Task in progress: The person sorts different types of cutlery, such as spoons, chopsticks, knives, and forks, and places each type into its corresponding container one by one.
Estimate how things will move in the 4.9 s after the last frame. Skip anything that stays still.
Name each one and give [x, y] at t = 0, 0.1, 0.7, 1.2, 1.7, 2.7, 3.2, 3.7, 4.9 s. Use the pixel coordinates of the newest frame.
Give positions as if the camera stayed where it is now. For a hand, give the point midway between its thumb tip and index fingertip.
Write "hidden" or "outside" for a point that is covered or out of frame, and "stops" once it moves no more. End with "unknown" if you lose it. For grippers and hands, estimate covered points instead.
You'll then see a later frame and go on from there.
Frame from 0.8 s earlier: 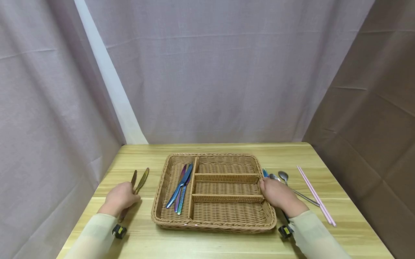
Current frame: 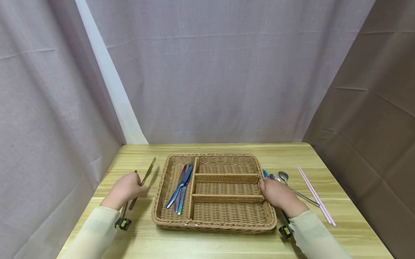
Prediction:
gold table knife: [143, 183] [143, 182] [151, 176] [159, 177] [164, 179] [170, 180] [172, 183] [174, 184] [176, 185]
left hand: [149, 189] [149, 188] [156, 181] [164, 181] [170, 181] [178, 182] [181, 184] [183, 184] [186, 186]

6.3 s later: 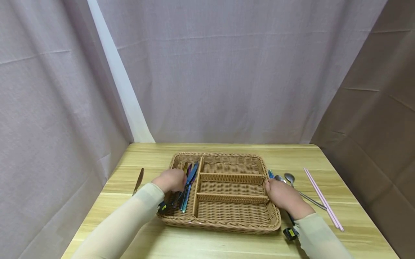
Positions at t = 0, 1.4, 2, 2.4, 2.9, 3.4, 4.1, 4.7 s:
left hand: [189, 188] [188, 186] [191, 185] [187, 179] [175, 173] [157, 182] [143, 195] [140, 200]

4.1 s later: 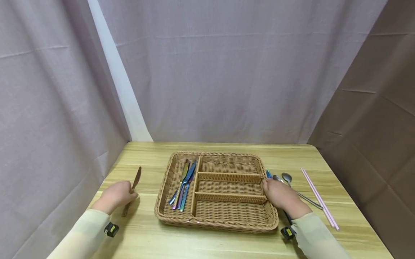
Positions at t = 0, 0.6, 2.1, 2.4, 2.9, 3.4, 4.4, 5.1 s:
copper table knife: [132, 191] [131, 191] [137, 188] [141, 185] [152, 176] [165, 173] [180, 178] [180, 180]
left hand: [141, 194] [138, 199] [143, 195] [148, 191] [159, 184] [170, 180] [184, 184] [186, 185]

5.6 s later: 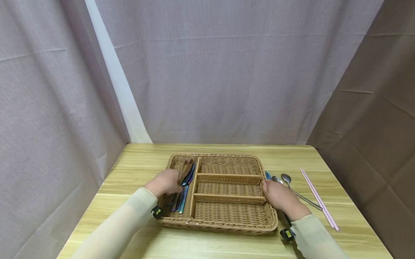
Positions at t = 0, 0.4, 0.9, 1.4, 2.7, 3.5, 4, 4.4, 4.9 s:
left hand: [186, 189] [186, 190] [186, 188] [186, 184] [175, 173] stops
right hand: [269, 185] [269, 184] [269, 184] [269, 185] [270, 186] [270, 186] [280, 183] [288, 193] [284, 195]

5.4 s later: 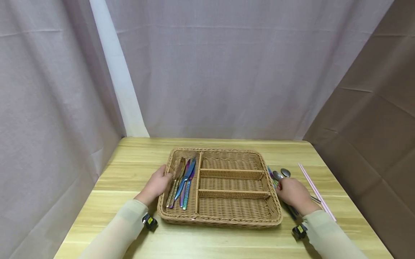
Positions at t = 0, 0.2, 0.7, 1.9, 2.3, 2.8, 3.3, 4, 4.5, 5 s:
blue fork: [281, 190] [281, 189] [285, 183] [237, 203] [232, 209] [232, 211] stops
right hand: [287, 190] [288, 190] [293, 182] [247, 203] [241, 209] [240, 210] [239, 211] [238, 212] [253, 184] [277, 172]

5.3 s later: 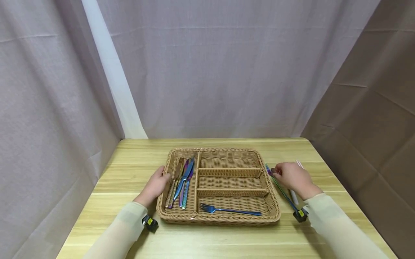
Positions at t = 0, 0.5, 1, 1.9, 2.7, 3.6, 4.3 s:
iridescent purple fork: [281, 189] [281, 189] [281, 187] [281, 180] [275, 175] [241, 191] [230, 205]
right hand: [281, 175] [283, 182] [284, 182] [286, 179] [278, 173] [247, 191] [235, 203]

